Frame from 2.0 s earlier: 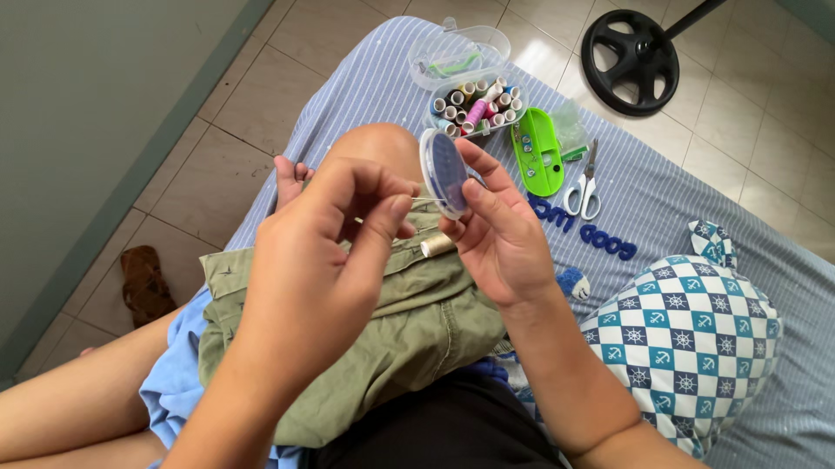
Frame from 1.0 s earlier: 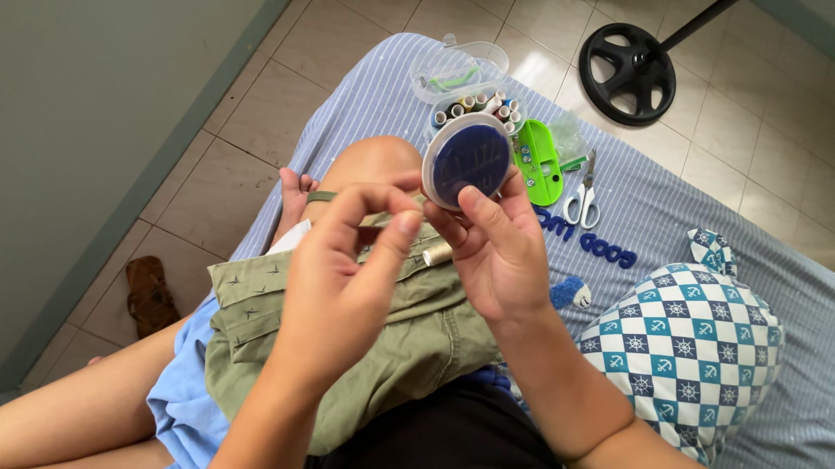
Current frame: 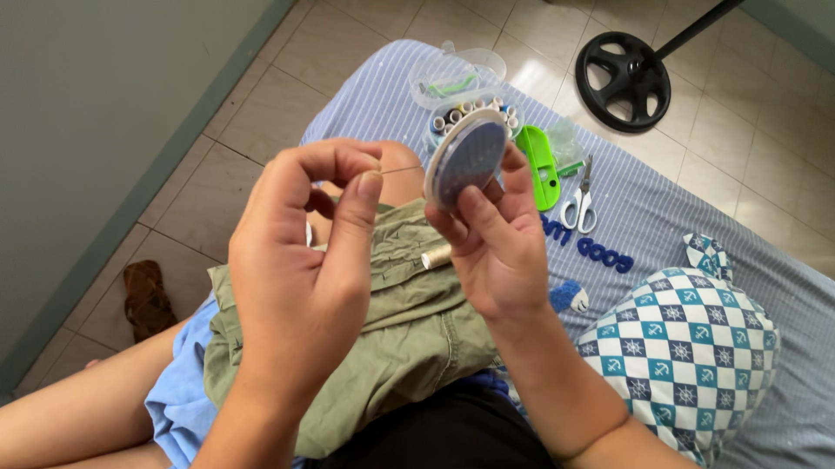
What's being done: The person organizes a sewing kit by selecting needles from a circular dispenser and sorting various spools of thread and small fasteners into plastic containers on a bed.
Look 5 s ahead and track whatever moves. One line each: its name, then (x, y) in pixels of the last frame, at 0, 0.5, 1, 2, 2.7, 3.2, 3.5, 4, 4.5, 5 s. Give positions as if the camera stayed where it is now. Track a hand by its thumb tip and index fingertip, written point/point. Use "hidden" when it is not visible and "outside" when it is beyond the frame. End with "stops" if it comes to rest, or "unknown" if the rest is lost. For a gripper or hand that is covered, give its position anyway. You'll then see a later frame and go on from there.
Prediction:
round blue needle dispenser: (466, 159) (460, 142) (459, 145) (450, 151) (448, 151) (450, 150) (448, 151) (466, 143) (457, 140) (457, 141)
sewing needle: (401, 169) (392, 155) (402, 161) hidden hidden hidden hidden hidden hidden hidden
left hand: (370, 177)/(366, 179) (368, 153)/(352, 164) (381, 163)/(366, 166) (402, 164)/(391, 161) (394, 170)/(388, 165) (402, 173)/(396, 163) (400, 164)/(390, 159) (398, 179)/(395, 120) (394, 182)/(417, 114) (388, 173)/(410, 140)
right hand: (471, 193)/(493, 139) (473, 177)/(500, 125) (473, 180)/(493, 129) (467, 184)/(481, 131) (465, 183)/(477, 131) (465, 182)/(477, 130) (464, 184)/(475, 131) (473, 178)/(490, 136) (461, 175)/(466, 135) (461, 176)/(464, 135)

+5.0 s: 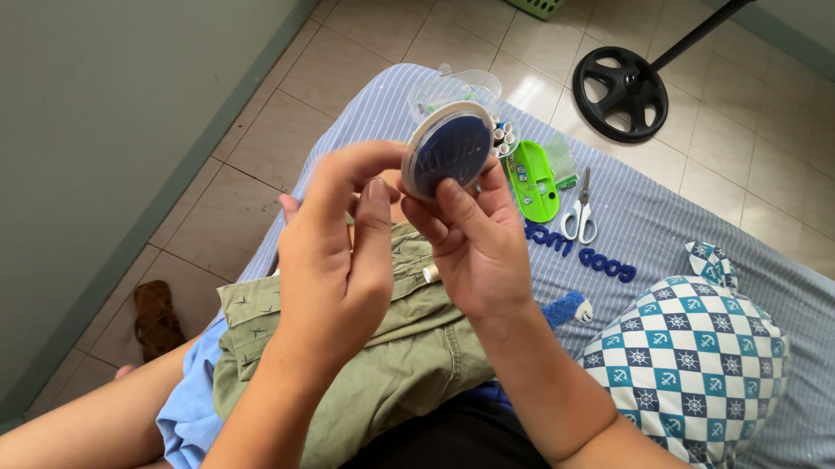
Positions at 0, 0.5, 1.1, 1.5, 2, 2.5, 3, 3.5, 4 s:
round blue needle dispenser: (447, 151) (448, 142) (451, 134) (452, 131) (451, 124) (446, 133) (426, 119) stops
left hand: (379, 185)/(399, 153) (375, 179)/(375, 129) (372, 205)/(334, 109) (361, 212)/(367, 109) (373, 198)/(384, 118) (398, 171)/(393, 125) (378, 164)/(375, 123) stops
right hand: (452, 185)/(454, 145) (445, 173)/(447, 140) (442, 174)/(448, 136) (442, 172)/(451, 134) (443, 169)/(450, 127) (436, 176)/(460, 147) (461, 178)/(519, 101) (471, 180)/(506, 109) (468, 179)/(530, 93)

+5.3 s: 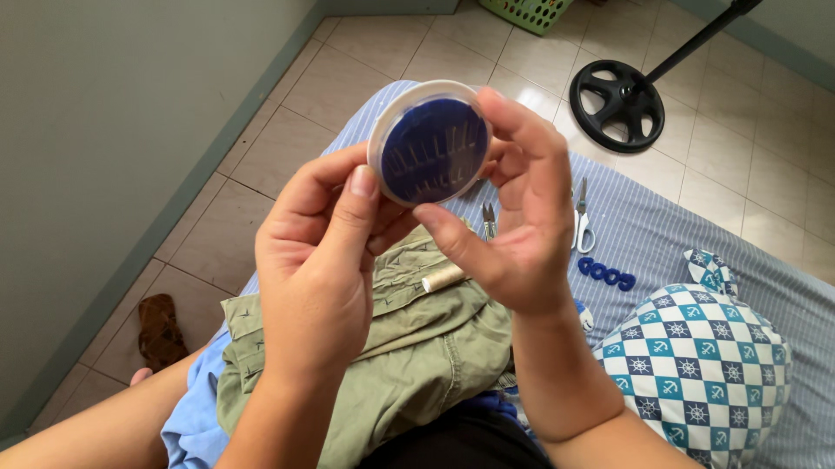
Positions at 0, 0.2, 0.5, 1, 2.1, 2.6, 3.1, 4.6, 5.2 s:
round blue needle dispenser: (429, 143) (429, 150) (434, 152) (437, 157) (411, 195) (403, 200) (407, 209) (390, 253) (400, 236)
left hand: (355, 178)/(380, 152) (353, 178)/(377, 153) (368, 182)/(385, 158) (366, 183)/(384, 158) (318, 98)/(470, 156) (335, 117)/(471, 166) (350, 141)/(465, 179) (369, 142)/(447, 277) (366, 129)/(454, 241)
right hand: (424, 211)/(489, 108) (415, 220)/(501, 118) (412, 225)/(495, 128) (409, 224)/(499, 122) (389, 247)/(466, 144) (394, 284)/(484, 140) (383, 281)/(466, 169) (456, 259)/(467, 224) (464, 237)/(467, 217)

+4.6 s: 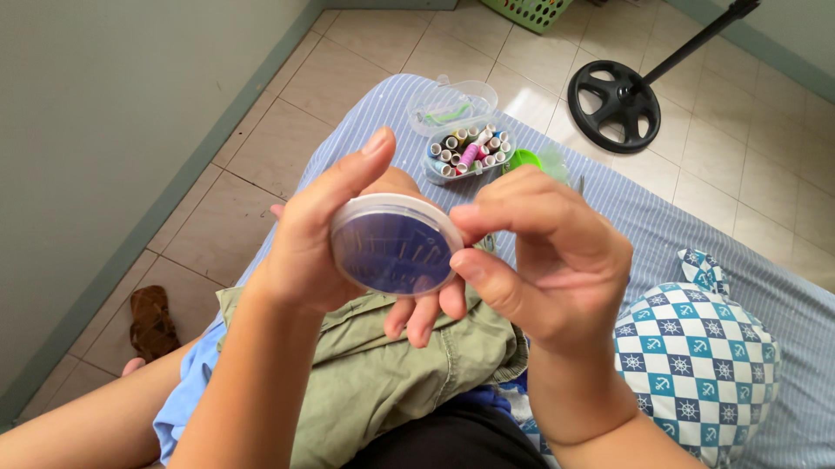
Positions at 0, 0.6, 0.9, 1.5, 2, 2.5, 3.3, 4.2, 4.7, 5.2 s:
round blue needle dispenser: (397, 245) (406, 228) (416, 226) (415, 227) (385, 201) (374, 213) (398, 218) (407, 211) stops
sewing needle: hidden hidden hidden hidden hidden hidden (438, 211) (451, 196) (455, 192) (491, 164)
left hand: (378, 133)/(453, 270) (374, 120)/(460, 235) (397, 138)/(470, 228) (406, 147)/(466, 231) (381, 208)/(400, 182) (371, 213)/(364, 238) (382, 234)/(411, 216) (370, 221)/(425, 210) (374, 220)/(424, 205) (373, 224)/(420, 201)
right hand: (462, 253)/(475, 217) (470, 231)/(474, 211) (476, 213)/(480, 206) (477, 218)/(477, 200) (443, 210)/(443, 190) (415, 224)/(404, 217) (466, 198)/(472, 173) (483, 178)/(479, 167) (491, 180)/(482, 159) (525, 151)/(526, 132)

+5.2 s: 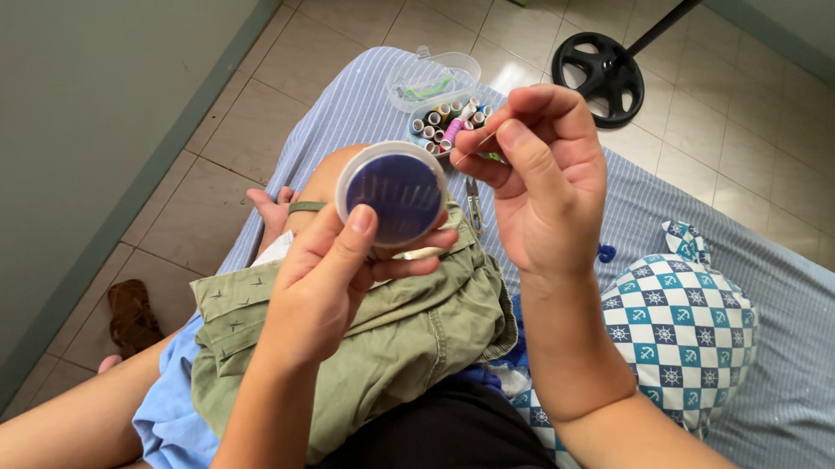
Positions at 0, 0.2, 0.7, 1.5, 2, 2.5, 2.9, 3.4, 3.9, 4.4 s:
round blue needle dispenser: (391, 194) (389, 189) (398, 173) (398, 167) (412, 150) (424, 136) (440, 127) (462, 136) (462, 145) (464, 146)
left hand: (357, 210)/(407, 185) (355, 205)/(407, 185) (382, 198)/(416, 174) (390, 194)/(418, 160) (405, 171)/(420, 147) (395, 125)/(427, 132) (413, 117)/(451, 130) (433, 130)/(467, 130) (420, 137)/(468, 134) (423, 141)/(460, 136)
right hand: (515, 130)/(516, 109) (516, 131)/(519, 106) (502, 150)/(526, 91) (532, 140)/(536, 128) (536, 126)/(547, 109) (518, 110)/(522, 106) (496, 112)/(500, 105) (459, 196)/(506, 110) (447, 184)/(504, 117) (441, 175)/(496, 113)

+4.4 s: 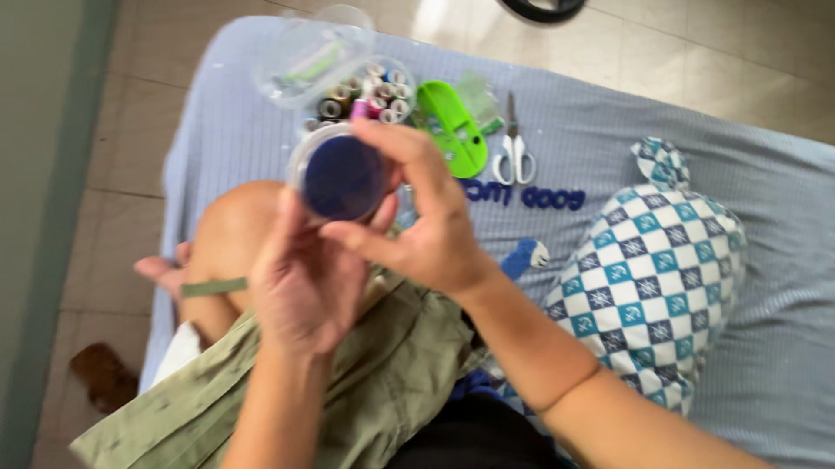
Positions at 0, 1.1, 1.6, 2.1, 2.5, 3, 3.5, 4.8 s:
round blue needle dispenser: (341, 175) (413, 150) (398, 150) stops
purple thread spool: (361, 111) (361, 111) (307, 80) (304, 75) (322, 98) (293, 123) (274, 128) (280, 123)
olive-brown thread spool: hidden hidden (343, 104) (358, 97) (331, 63) (275, 82) (256, 96) (264, 85)
light blue thread spool: hidden hidden (329, 138) (329, 138) (329, 138) (329, 138) (329, 138) (395, 72)
dark teal thread spool: hidden hidden (344, 138) (344, 138) (344, 138) (344, 138) hidden (383, 98)
left hand: (281, 192)/(334, 156) (365, 148)/(334, 119) (301, 101)/(286, 99) (294, 94)/(276, 72) (303, 104)/(298, 78) (270, 73)/(277, 68) (249, 89)/(248, 83) (259, 80)/(264, 69)
right hand: (319, 230)/(357, 131) (403, 175)/(429, 128) (398, 111)/(398, 92) (389, 101)/(387, 92) (373, 75)/(377, 70) (351, 99)/(346, 80) (333, 162)/(329, 140) (423, 94)/(412, 77)

